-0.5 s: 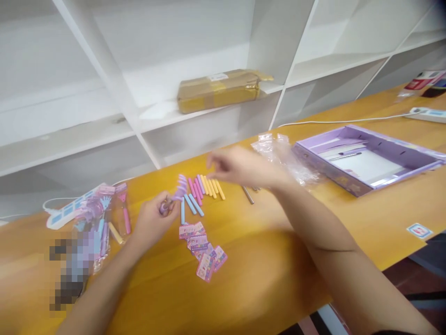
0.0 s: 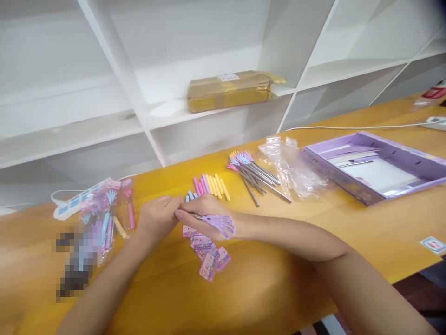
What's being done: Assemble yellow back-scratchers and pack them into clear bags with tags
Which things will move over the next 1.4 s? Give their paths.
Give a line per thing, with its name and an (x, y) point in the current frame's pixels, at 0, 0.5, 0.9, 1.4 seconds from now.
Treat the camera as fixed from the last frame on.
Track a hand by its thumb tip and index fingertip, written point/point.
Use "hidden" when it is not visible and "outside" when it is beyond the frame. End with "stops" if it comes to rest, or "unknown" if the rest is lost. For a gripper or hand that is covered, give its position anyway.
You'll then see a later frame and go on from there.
purple back-scratcher with metal shaft: (204, 220) (197, 220) (193, 225) (193, 227)
left hand: (175, 204)/(172, 217) (173, 197)/(169, 211) (164, 194)/(165, 206) (161, 192)/(163, 205)

